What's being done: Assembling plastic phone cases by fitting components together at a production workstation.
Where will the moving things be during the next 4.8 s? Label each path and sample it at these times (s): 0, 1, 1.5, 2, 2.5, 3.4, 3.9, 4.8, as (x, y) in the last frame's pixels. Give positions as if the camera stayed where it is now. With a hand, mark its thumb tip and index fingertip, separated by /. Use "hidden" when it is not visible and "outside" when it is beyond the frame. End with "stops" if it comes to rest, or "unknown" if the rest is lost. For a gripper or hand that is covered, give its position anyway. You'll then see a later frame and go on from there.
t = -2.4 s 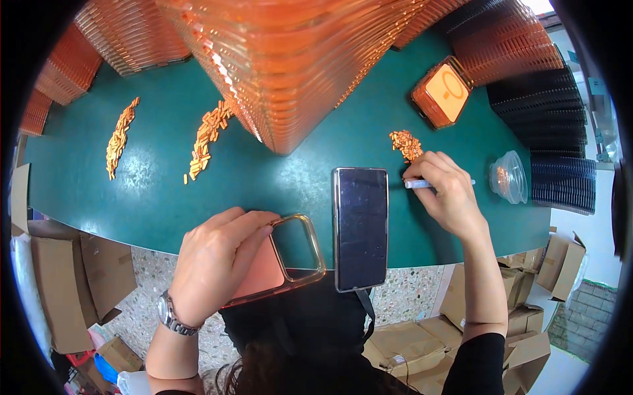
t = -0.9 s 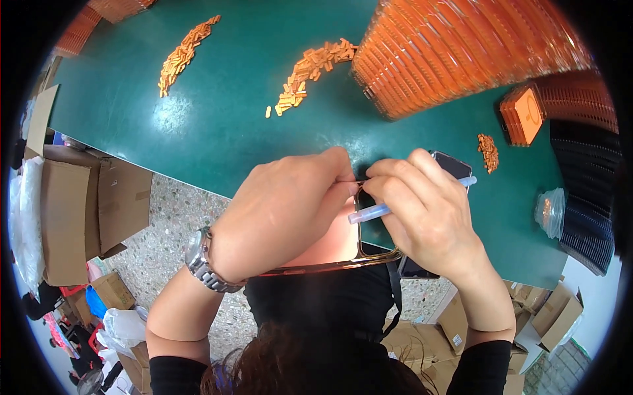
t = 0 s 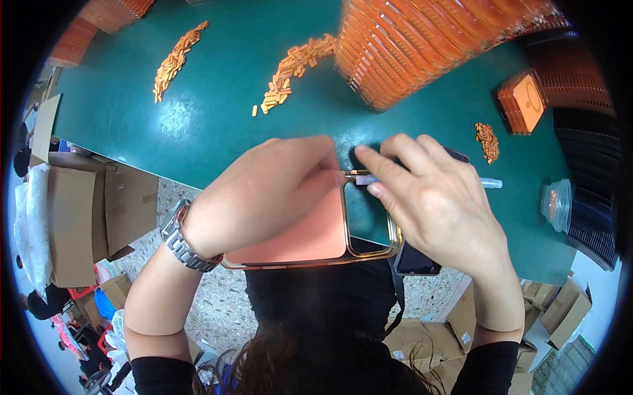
pale blue pen-like tool: (427, 182) (323, 125) (314, 117) (385, 195) (386, 189) (401, 188) (221, 89) (217, 86)
orange phone case with clear rim: (315, 219) (264, 275) (260, 244) (309, 233) (319, 227) (309, 227) (295, 225) (300, 225)
left hand: (331, 176)/(318, 176) (251, 250)/(266, 238) (245, 213)/(251, 203) (305, 191)/(301, 188) (320, 187)/(306, 183) (316, 191)/(301, 188) (298, 196)/(292, 184) (296, 198)/(291, 189)
right hand: (380, 192)/(371, 153) (296, 123)/(267, 104) (296, 117)/(297, 108) (349, 196)/(341, 182) (355, 191)/(353, 181) (352, 197)/(349, 176) (198, 103)/(179, 94) (203, 98)/(207, 92)

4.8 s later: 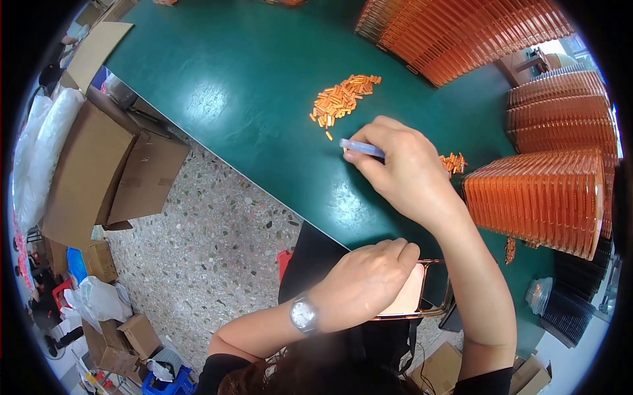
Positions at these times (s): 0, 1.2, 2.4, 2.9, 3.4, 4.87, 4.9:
pale blue pen-like tool: (374, 151) (460, 270) (463, 275) (461, 278) (461, 279) outside outside
orange phone case with clear rim: (404, 289) (405, 290) (405, 286) (403, 288) (402, 289) (593, 155) (588, 149)
left hand: (405, 269)/(402, 261) (419, 263)/(417, 259) (421, 264)/(415, 262) (420, 268)/(414, 262) (414, 265)/(411, 260) (593, 207)/(598, 130) (589, 202)/(592, 125)
right hand: (358, 155)/(357, 148) (440, 271)/(446, 266) (434, 270)/(439, 260) (433, 272)/(438, 254) (435, 278)/(438, 261) outside outside

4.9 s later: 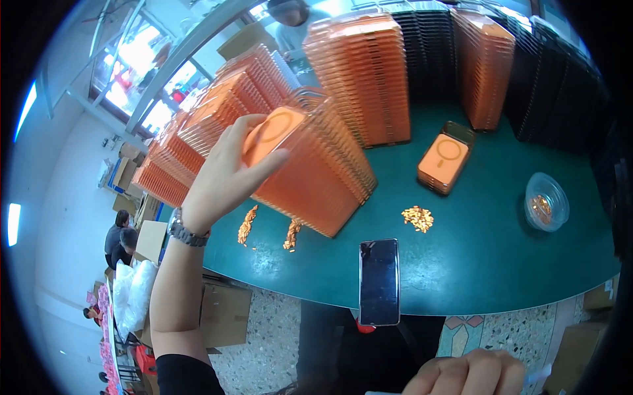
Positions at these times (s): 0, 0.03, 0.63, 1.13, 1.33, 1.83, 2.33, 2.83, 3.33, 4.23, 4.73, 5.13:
pale blue pen-like tool: (460, 387) (465, 382) (512, 333) (512, 329) (492, 323) (363, 283) (300, 256) (271, 242) (268, 244) (338, 269) (342, 267) (350, 265)
orange phone case with clear rim: (279, 128) (281, 129) (265, 138) (275, 142) (275, 142) (275, 142) (275, 142) (275, 142) (275, 142) hidden hidden hidden
orange phone case with clear rim: (446, 154) (446, 154) (446, 154) (446, 154) (446, 152) (388, 222) (314, 292) (301, 300) (300, 302) (318, 300) stops
left hand: (284, 155)/(261, 123) (284, 156)/(263, 125) (277, 170)/(252, 123) (453, 169)/(441, 127) (462, 176)/(438, 133) (379, 217)/(401, 191) (293, 282)/(293, 274) (292, 294)/(295, 282) (291, 296)/(295, 281) (307, 277)/(307, 276) (312, 280)/(309, 277) (314, 279)/(307, 278)
right hand: outside (535, 391)/outside (570, 337)/(539, 373) (561, 332)/(530, 367) (527, 349)/(495, 355) (328, 371)/(301, 324) (254, 344)/(228, 301) (268, 246)/(272, 245) (265, 248)/(268, 243) (330, 280)/(316, 270) (332, 274)/(324, 269) (330, 278)/(326, 265)

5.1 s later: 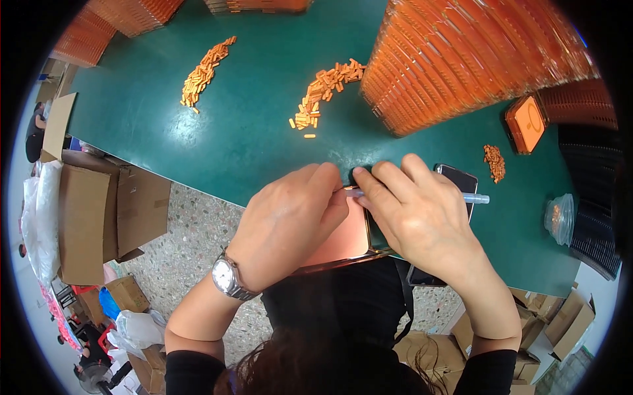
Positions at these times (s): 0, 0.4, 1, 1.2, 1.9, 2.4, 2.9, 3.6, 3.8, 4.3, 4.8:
pale blue pen-like tool: (417, 196) (413, 204) (419, 214) (419, 213) (415, 210) (345, 159) (333, 141) (418, 223) (417, 219) (433, 215) (437, 218)
orange phone case with clear rim: (341, 230) (343, 229) (340, 235) (341, 234) (342, 234) (286, 234) (266, 248) (347, 244) (352, 241) stops
left hand: (334, 196)/(324, 193) (333, 196)/(324, 194) (335, 204)/(326, 202) (337, 207)/(329, 204) (338, 209)/(330, 203) (275, 236)/(262, 220) (266, 262)/(255, 250) (347, 211)/(347, 205) (353, 208)/(349, 203) (359, 208)/(345, 208) (352, 206)/(359, 194)
right hand: (370, 202)/(368, 179) (366, 199)/(371, 190) (374, 216)/(369, 180) (374, 215)/(369, 181) (369, 213)/(364, 188) (341, 162)/(330, 144) (335, 146)/(334, 138) (377, 216)/(387, 210) (379, 212)/(390, 210) (388, 216)/(384, 190) (391, 216)/(386, 182)

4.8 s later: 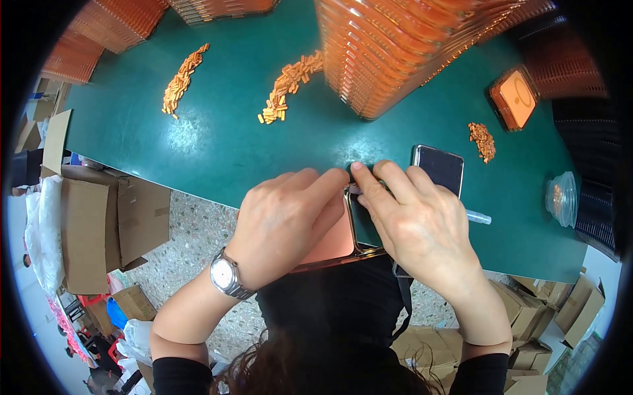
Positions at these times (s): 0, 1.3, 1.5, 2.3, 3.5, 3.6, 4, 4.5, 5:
pale blue pen-like tool: (420, 203) (479, 225) (500, 210) (494, 175) (490, 165) (492, 163) (425, 215) (418, 210) (452, 208)
orange phone case with clear rim: (329, 229) (285, 240) (291, 242) (299, 243) (329, 241) (336, 242) (350, 243) (343, 240) (332, 241)
left hand: (329, 197)/(335, 184) (316, 200)/(326, 192) (331, 204)/(343, 196) (342, 200)/(349, 194) (353, 202)/(357, 193) (357, 202)/(360, 194) (360, 200)/(354, 197) (362, 204)/(352, 199) (364, 200)/(352, 196)
right hand: (371, 205)/(362, 170) (443, 213)/(452, 183) (486, 197)/(485, 165) (483, 167)/(484, 161) (480, 166)/(482, 160) (485, 165)/(488, 159) (385, 218)/(389, 202) (395, 211)/(398, 202) (410, 211)/(405, 176)

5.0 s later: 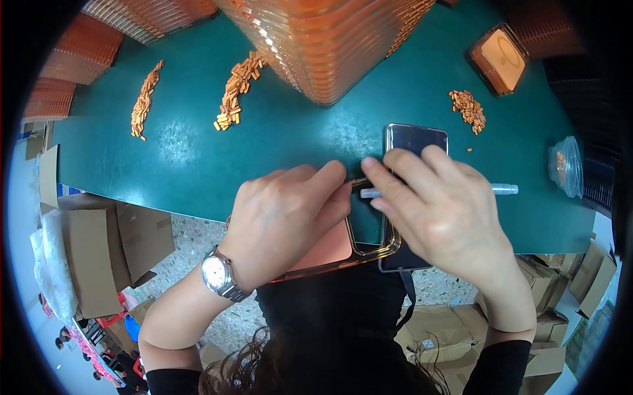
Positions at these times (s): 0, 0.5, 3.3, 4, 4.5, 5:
pale blue pen-like tool: (438, 191) (430, 195) hidden hidden (549, 277) (489, 179)
orange phone case with clear rim: (324, 233) (328, 237) outside outside hidden hidden
orange phone case with clear rim: (503, 57) (503, 57) (491, 50) (438, 230) (314, 231) (326, 232)
left hand: (338, 192)/(324, 190) (340, 195)/(322, 195) (492, 71)/(487, 19) (424, 229)/(427, 176) (295, 198)/(297, 187) (316, 201)/(318, 193)
right hand: (391, 198)/(379, 160) (378, 199)/(370, 172) unknown

